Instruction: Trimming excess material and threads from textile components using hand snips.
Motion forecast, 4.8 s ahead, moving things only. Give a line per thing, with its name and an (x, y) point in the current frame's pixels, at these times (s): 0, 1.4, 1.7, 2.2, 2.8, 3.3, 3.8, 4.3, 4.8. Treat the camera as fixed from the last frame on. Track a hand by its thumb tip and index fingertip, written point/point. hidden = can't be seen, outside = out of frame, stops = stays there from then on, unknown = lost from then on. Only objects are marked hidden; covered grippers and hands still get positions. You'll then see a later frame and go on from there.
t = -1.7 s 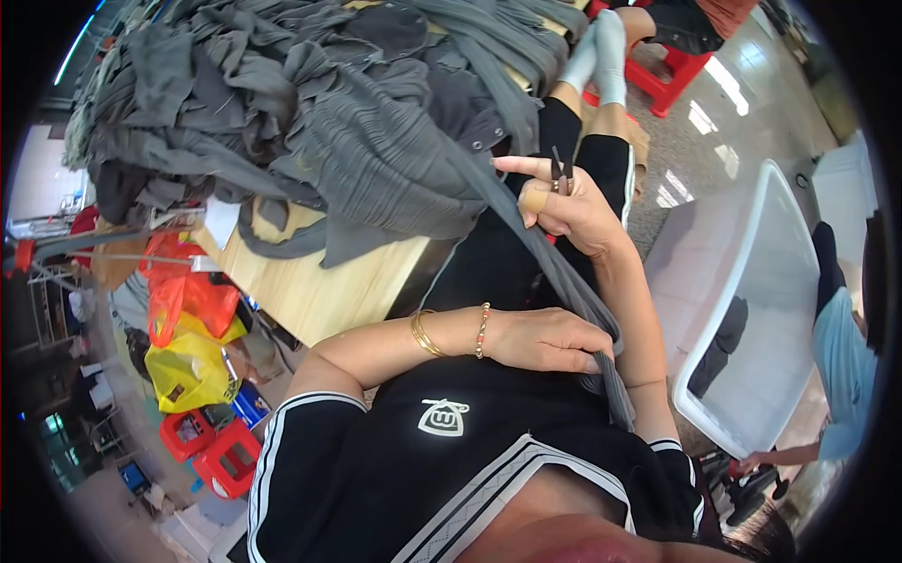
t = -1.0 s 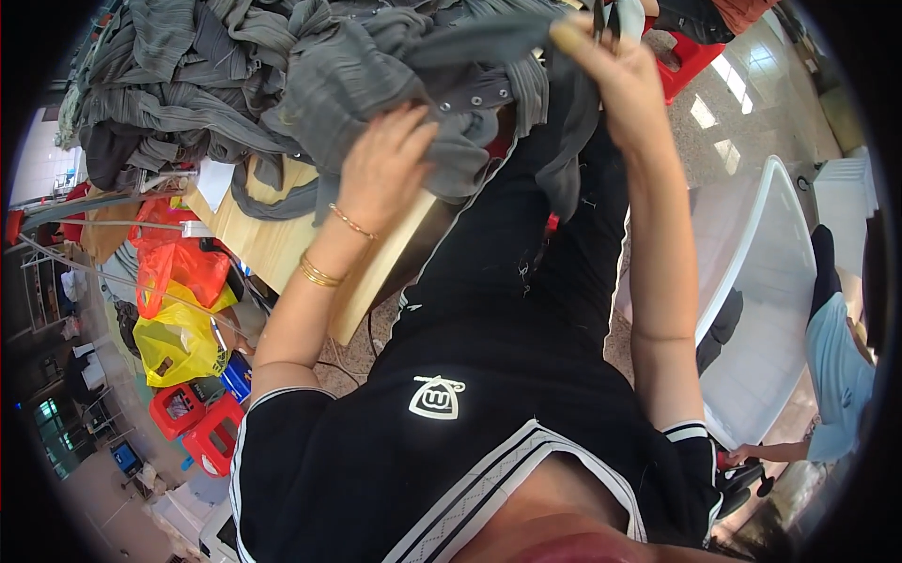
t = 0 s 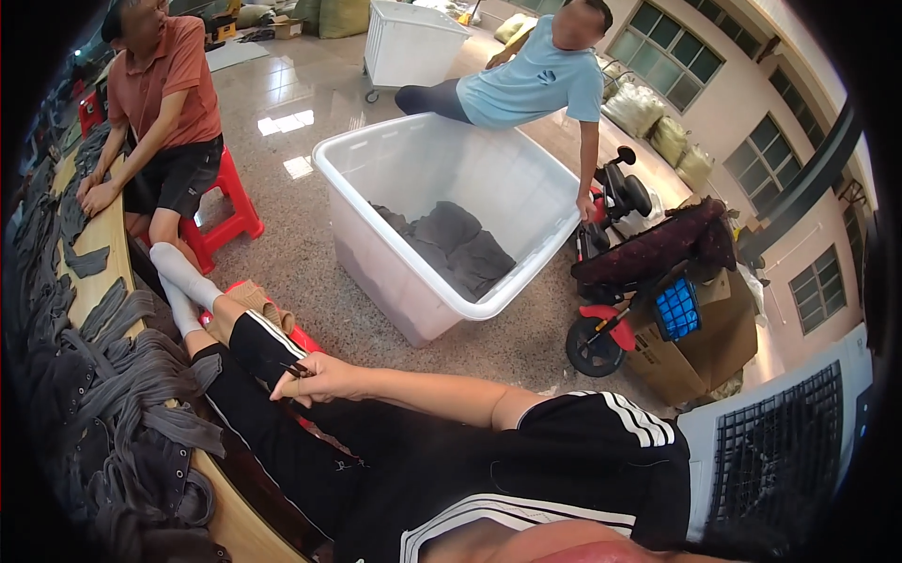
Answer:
black thread snips: (297, 372) hidden (361, 294) (373, 296) (401, 298) (417, 259) (425, 239) (322, 379) (336, 359)
grey pleated garment with hooks: (141, 457) (213, 436) (306, 394) (304, 402) (320, 397) (335, 382) (295, 398) (286, 406) (281, 404)

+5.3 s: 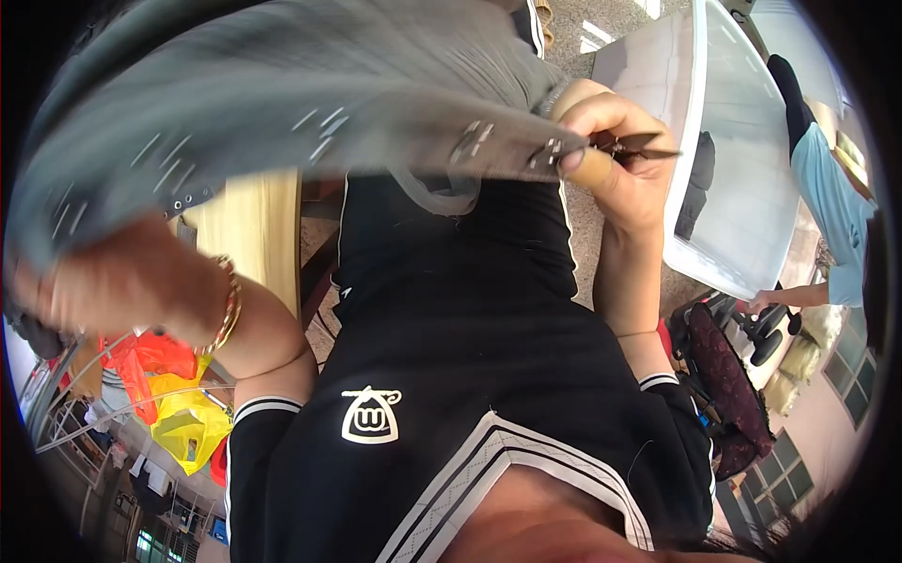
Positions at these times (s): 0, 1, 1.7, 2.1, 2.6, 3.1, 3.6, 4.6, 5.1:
black thread snips: (630, 145) (637, 121) (509, 121) (513, 117) (507, 126) (497, 121) (447, 128) (458, 122) (464, 128)
grey pleated garment with hooks: (366, 99) (469, 127) (460, 116) (456, 118) (450, 115) (444, 113) (439, 108) stops
left hand: (76, 140)/(66, 116) (368, 137)/(369, 127) (413, 121)/(408, 106) (390, 120)/(390, 117) (430, 133)/(413, 111) (414, 132)/(407, 129) (402, 123)/(394, 121) (387, 120)/(389, 118) (419, 131)/(414, 121)
right hand: (552, 168)/(556, 141) (604, 110)/(610, 93) (497, 118)/(486, 99) (498, 116)/(488, 97) (477, 130)/(473, 97) (463, 140)/(464, 97) (445, 139)/(437, 112) (461, 137)/(450, 109) (467, 142)/(457, 111)

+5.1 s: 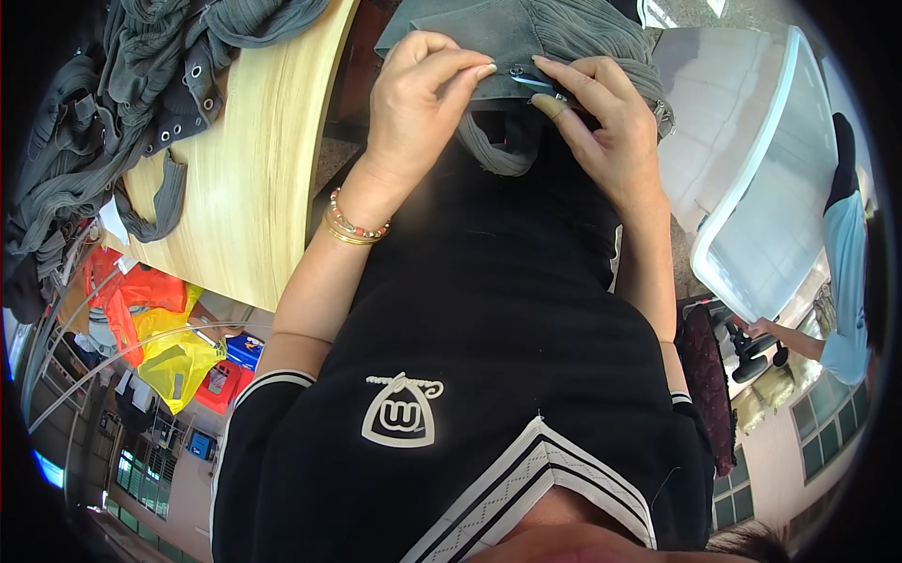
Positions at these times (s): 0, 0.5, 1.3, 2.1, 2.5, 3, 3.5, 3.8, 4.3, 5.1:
black thread snips: (544, 84) (536, 94) (558, 84) (572, 74) (570, 73) (572, 77) (569, 78) (553, 90) (563, 85) (530, 92)
grey pleated garment with hooks: (519, 45) (514, 53) (521, 58) (516, 56) (518, 57) (518, 65) (518, 65) (514, 64) (516, 63) (516, 57)
left hand: (485, 73)/(482, 60) (465, 60)/(463, 54) (477, 83)/(463, 65) (480, 79)/(467, 71) (485, 80)/(470, 64) (488, 74)/(479, 64) (480, 73)/(476, 65) (474, 74)/(470, 66) (488, 76)/(490, 62) (469, 63)/(472, 53)
right hand: (542, 102)/(540, 63) (521, 102)/(512, 70) (531, 90)/(541, 55) (542, 77)/(557, 48) (542, 78)/(556, 51) (547, 76)/(559, 48) (543, 81)/(553, 48) (534, 102)/(540, 59) (540, 96)/(547, 58) (525, 103)/(525, 66)

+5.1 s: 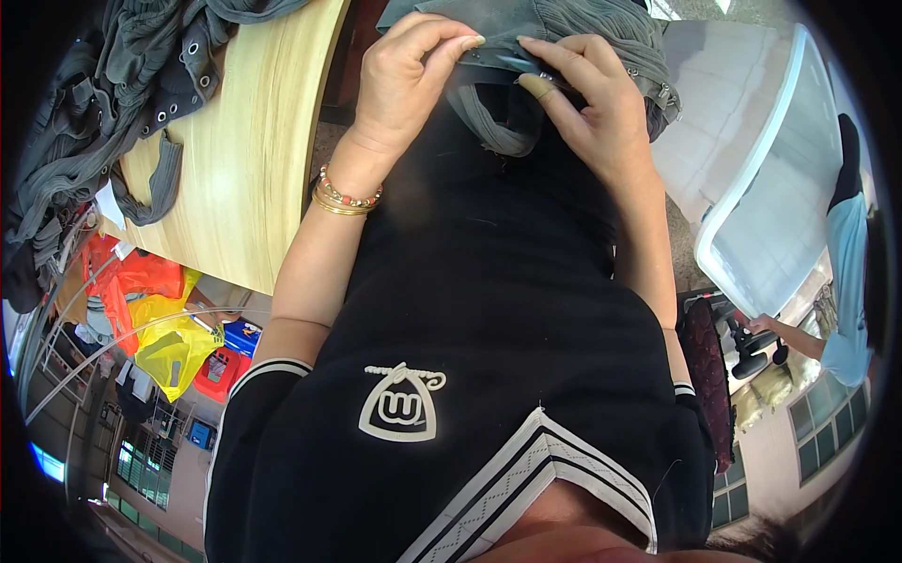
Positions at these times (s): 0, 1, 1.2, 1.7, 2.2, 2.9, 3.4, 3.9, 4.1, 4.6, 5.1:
black thread snips: (533, 70) (500, 50) (526, 44) (546, 49) (581, 47) (659, 84) (607, 70) (577, 57) (586, 58) (580, 60) (575, 59)
grey pleated garment with hooks: (519, 35) (502, 37) (510, 29) (524, 38) (531, 48) (572, 44) (556, 40) (544, 38) (544, 42) (549, 35) (555, 31)
left hand: (470, 42)/(473, 31) (473, 25)/(469, 26) (468, 32)/(467, 30) (475, 25)/(480, 19) (490, 50)/(477, 44) (527, 48)/(526, 39) (532, 37)/(522, 32) (528, 33)/(526, 23) (527, 33)/(527, 23) (528, 25)/(525, 28) (532, 13)/(532, 16)
right hand: (528, 82)/(528, 44) (512, 62)/(500, 33) (537, 60)/(524, 28) (544, 54)/(543, 23) (575, 51)/(575, 20) (627, 84)/(639, 50) (592, 80)/(600, 44) (581, 69)/(578, 30) (586, 69)/(583, 29) (576, 75)/(575, 37) (579, 72)/(567, 35)

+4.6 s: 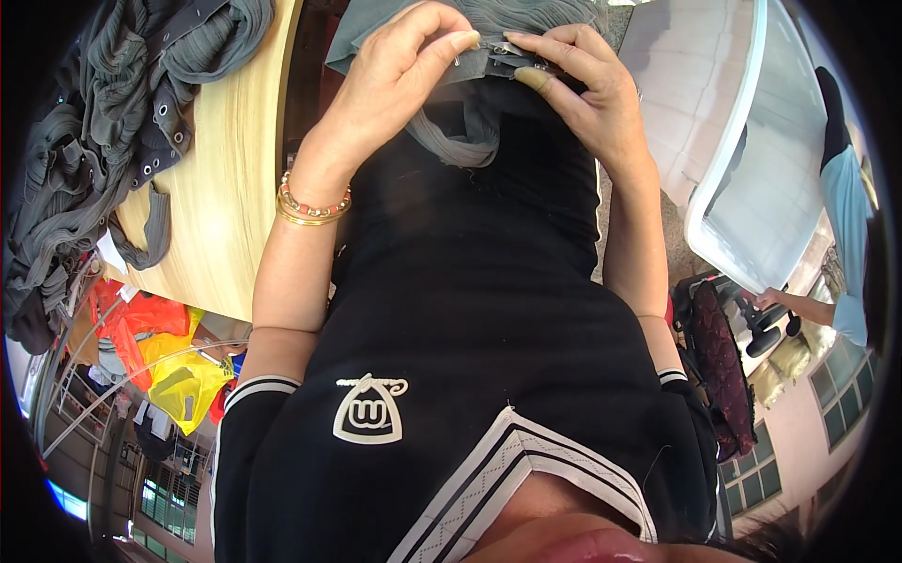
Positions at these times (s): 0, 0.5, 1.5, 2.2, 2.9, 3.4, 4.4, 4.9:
black thread snips: (521, 61) (515, 61) (509, 37) (604, 29) (609, 79) (591, 71) (618, 67) (595, 70)
grey pleated garment with hooks: (486, 42) (489, 38) (471, 42) (509, 58) (517, 61) (516, 56) (497, 67) (495, 68)
left hand: (462, 37)/(462, 40) (462, 25)/(464, 27) (438, 13)/(441, 25) (443, 25)/(431, 25) (488, 48)/(486, 40) (496, 36)/(490, 36) (396, 83)/(416, 54) (429, 73)/(437, 30)
right hand: (521, 77)/(512, 39) (521, 74)/(502, 39) (508, 52)/(489, 14) (563, 29)/(560, 1) (574, 75)/(576, 38) (557, 70)/(552, 30) (585, 66)/(585, 37) (567, 69)/(565, 36)

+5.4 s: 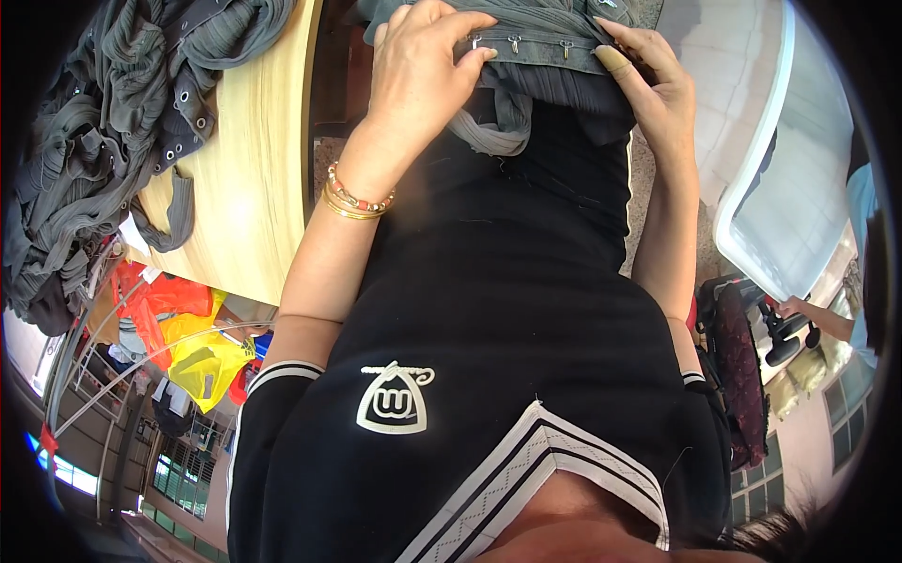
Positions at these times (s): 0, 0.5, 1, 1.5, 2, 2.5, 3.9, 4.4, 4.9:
black thread snips: (626, 53) (626, 51) (563, 45) (521, 43) (655, 51) (639, 75) (575, 49) (683, 81) (644, 72)
grey pleated garment with hooks: (533, 51) (538, 54) (519, 53) (505, 57) (542, 53) (555, 52) (544, 60) (562, 62) (517, 48)
left hand: (490, 46)/(485, 25) (495, 41)/(483, 38) (489, 42)/(480, 33) (486, 31)/(477, 27) (500, 48)/(487, 39) (534, 45)/(523, 31) (534, 37)/(517, 32) (495, 44)/(504, 22) (415, 30)/(429, 10)
right hand: (601, 52)/(598, 21) (602, 53)/(603, 21) (568, 54)/(559, 15) (544, 62)/(536, 28) (610, 39)/(609, 10) (606, 69)/(608, 34) (586, 60)/(577, 28) (649, 66)/(655, 37) (611, 66)/(613, 34)

